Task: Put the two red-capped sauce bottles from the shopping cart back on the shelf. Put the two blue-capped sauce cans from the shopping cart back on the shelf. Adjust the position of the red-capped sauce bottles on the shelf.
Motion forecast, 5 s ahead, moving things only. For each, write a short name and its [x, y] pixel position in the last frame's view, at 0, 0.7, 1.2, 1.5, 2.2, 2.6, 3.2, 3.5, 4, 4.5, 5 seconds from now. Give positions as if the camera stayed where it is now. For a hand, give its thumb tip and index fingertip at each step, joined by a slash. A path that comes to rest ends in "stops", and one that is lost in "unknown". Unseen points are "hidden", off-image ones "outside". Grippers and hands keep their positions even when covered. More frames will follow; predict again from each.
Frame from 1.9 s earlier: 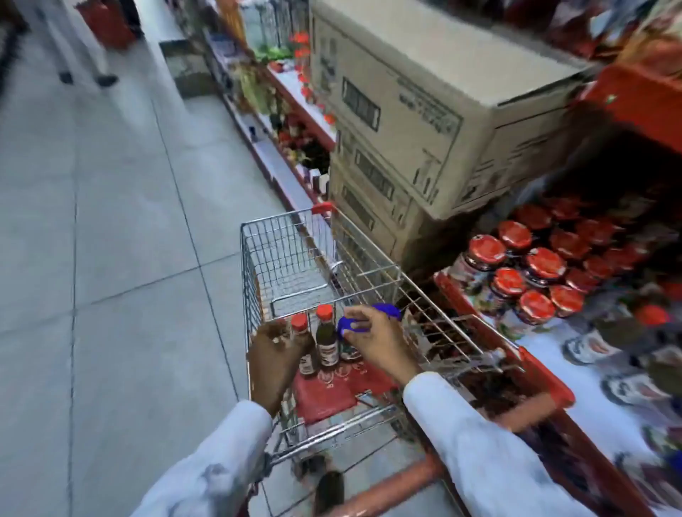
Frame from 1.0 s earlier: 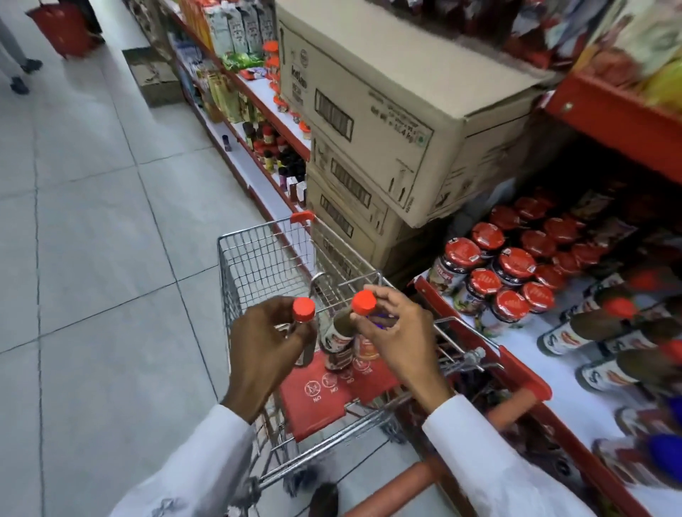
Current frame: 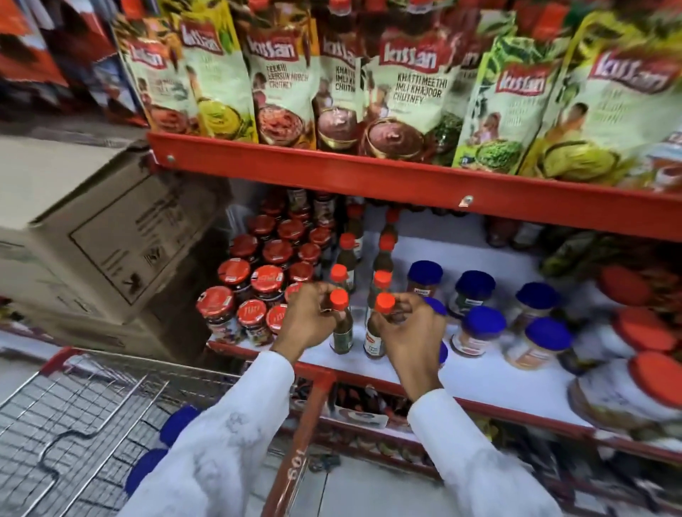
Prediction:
blue-capped dark sauce jar: [145, 473] [145, 473] [145, 473] [152, 481] [153, 470] [191, 394] [480, 363] [497, 365] stops
blue-capped orange sauce jar: [179, 427] [179, 427] [179, 427] [184, 438] [183, 423] [259, 376] [569, 377] [560, 376] [539, 378] stops
left hand: [339, 317]/[345, 302] [324, 318]/[318, 289] [120, 465]/[109, 456] [164, 481]/[131, 484] [161, 489]/[132, 469] [189, 426]/[167, 383] [496, 384]/[478, 343] [504, 385]/[501, 353] [491, 384]/[481, 338] [345, 315]/[334, 297] [338, 315]/[338, 295]
right hand: [375, 312]/[383, 301] [361, 321]/[384, 292] [210, 421]/[198, 394] [197, 442]/[188, 405] [174, 448]/[179, 405] [254, 410]/[259, 352] [568, 397]/[588, 357] [555, 387]/[576, 364] [546, 384]/[571, 350] [396, 331]/[407, 304] [373, 315]/[377, 302]

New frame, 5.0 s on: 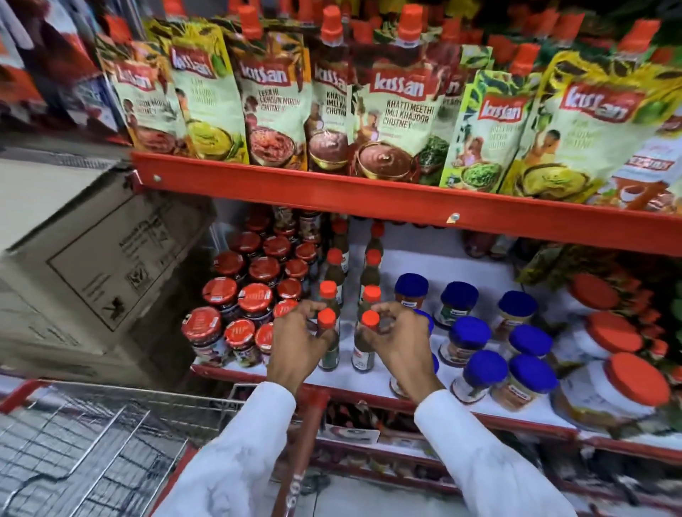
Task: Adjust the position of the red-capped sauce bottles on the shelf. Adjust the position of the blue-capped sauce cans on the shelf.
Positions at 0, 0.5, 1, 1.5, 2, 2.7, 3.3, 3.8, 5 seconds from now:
left hand: [330, 332]/[329, 311] [338, 333]/[334, 305] [331, 330]/[327, 307] [332, 328]/[326, 305] [328, 331]/[324, 307] [326, 335]/[323, 310] [328, 336]/[323, 310] [345, 328]/[340, 300] [465, 383]/[481, 367]
right hand: [364, 330]/[368, 317] [365, 337]/[365, 309] [366, 337]/[363, 309] [368, 339]/[364, 317] [365, 339]/[367, 311] [365, 343]/[364, 316] [362, 345]/[364, 318] [391, 358]/[402, 320] [497, 387]/[493, 362]

